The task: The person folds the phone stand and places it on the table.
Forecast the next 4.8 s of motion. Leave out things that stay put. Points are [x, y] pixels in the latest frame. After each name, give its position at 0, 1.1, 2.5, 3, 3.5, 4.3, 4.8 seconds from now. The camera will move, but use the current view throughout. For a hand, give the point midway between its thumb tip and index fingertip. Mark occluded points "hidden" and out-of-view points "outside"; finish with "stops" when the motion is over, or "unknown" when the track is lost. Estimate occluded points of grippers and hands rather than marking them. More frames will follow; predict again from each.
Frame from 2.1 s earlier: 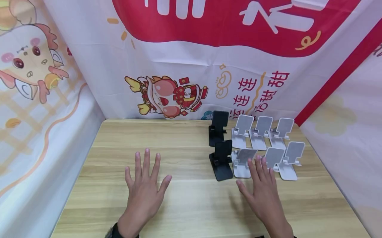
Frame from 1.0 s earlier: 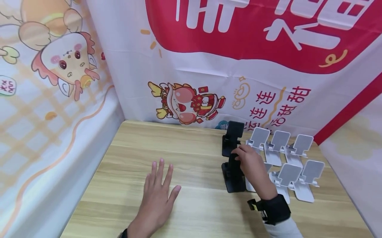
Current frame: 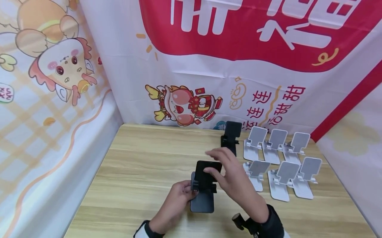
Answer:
black folding phone stand: [204, 186] [203, 183] [192, 175] [196, 179] [196, 179] [195, 178] [183, 172]
left hand: [195, 187] [197, 185] [182, 171] [186, 174] [186, 171] [192, 174] [177, 175]
right hand: [202, 162] [204, 160] [199, 166] [199, 172] [198, 173] [199, 177] [203, 172]

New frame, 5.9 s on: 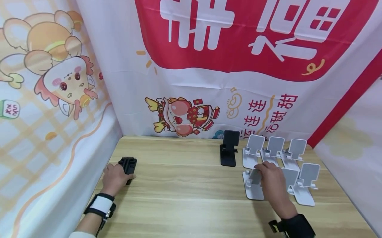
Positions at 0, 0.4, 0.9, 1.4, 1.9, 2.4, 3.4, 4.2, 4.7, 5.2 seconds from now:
white folding phone stand: [254, 184] [247, 181] [216, 193] [211, 191] [212, 191] [213, 193] [205, 186] [198, 182] [202, 184] [202, 187]
left hand: [125, 173] [152, 160] [206, 194] [202, 195] [201, 194] [203, 196] [194, 188] [188, 184] [190, 183] [193, 184]
right hand: [255, 170] [253, 169] [224, 176] [209, 175] [208, 176] [210, 175] [204, 186] [204, 174] [204, 178] [204, 181]

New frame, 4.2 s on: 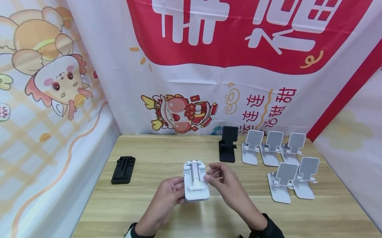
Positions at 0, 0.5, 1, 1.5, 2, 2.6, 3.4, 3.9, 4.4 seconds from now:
white folding phone stand: [196, 180] [199, 183] [200, 185] [200, 181] [187, 177] [147, 166] [145, 167] [144, 168] [143, 171]
white folding phone stand: [282, 182] [282, 182] [282, 182] [282, 182] [282, 182] [282, 182] [278, 183] [279, 184] [266, 183]
left hand: [186, 182] [188, 181] [191, 182] [197, 186] [183, 184] [143, 176] [141, 177] [142, 177] [161, 166]
right hand: [202, 171] [202, 176] [203, 179] [202, 180] [203, 179] [248, 170] [275, 166] [283, 168] [270, 166]

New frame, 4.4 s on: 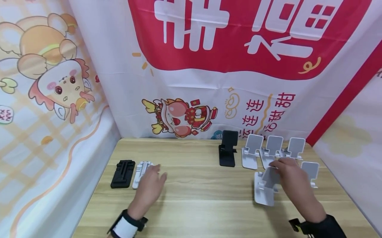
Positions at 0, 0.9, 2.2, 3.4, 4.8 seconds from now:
white folding phone stand: [266, 186] [216, 191] [207, 189] [203, 179] [200, 182]
left hand: [161, 170] [205, 198] [199, 193] [192, 181] [197, 180]
right hand: [270, 170] [215, 171] [210, 169] [207, 170] [206, 182]

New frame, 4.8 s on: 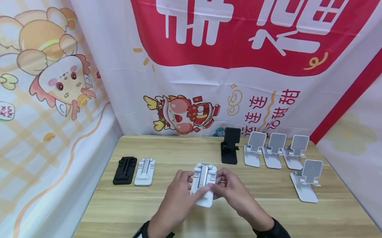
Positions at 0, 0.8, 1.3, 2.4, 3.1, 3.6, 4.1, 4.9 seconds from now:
white folding phone stand: [204, 183] [176, 173] [164, 172] [161, 175] stops
white folding phone stand: [307, 180] [307, 180] [304, 184] [265, 179] [216, 189] [216, 187] [218, 192] [203, 187]
left hand: [199, 178] [173, 177] [162, 178] [177, 169] [204, 192] [204, 192] [208, 195] [195, 185]
right hand: [208, 180] [232, 167] [306, 170] [273, 162] [225, 169] [215, 168] [211, 173] [208, 184]

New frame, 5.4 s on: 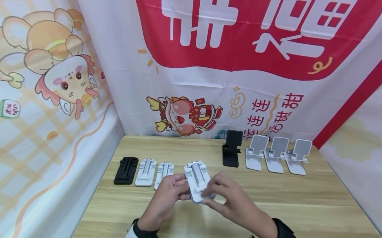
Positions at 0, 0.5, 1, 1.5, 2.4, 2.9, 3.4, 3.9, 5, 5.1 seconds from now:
white folding phone stand: [198, 180] [204, 187] [205, 190] [204, 191] [191, 171] [190, 173] [189, 172] [188, 176] stops
black folding phone stand: [232, 148] [232, 148] [232, 148] [232, 148] [232, 148] [232, 148] [232, 148] [231, 150] [225, 188] [225, 188]
left hand: [188, 178] [192, 182] [195, 183] [197, 183] [188, 174] [185, 171] [188, 172] [184, 173] [211, 190] [211, 189]
right hand: [200, 196] [206, 177] [207, 180] [207, 185] [209, 180] [223, 164] [232, 136] [234, 134] [224, 163] [221, 165]

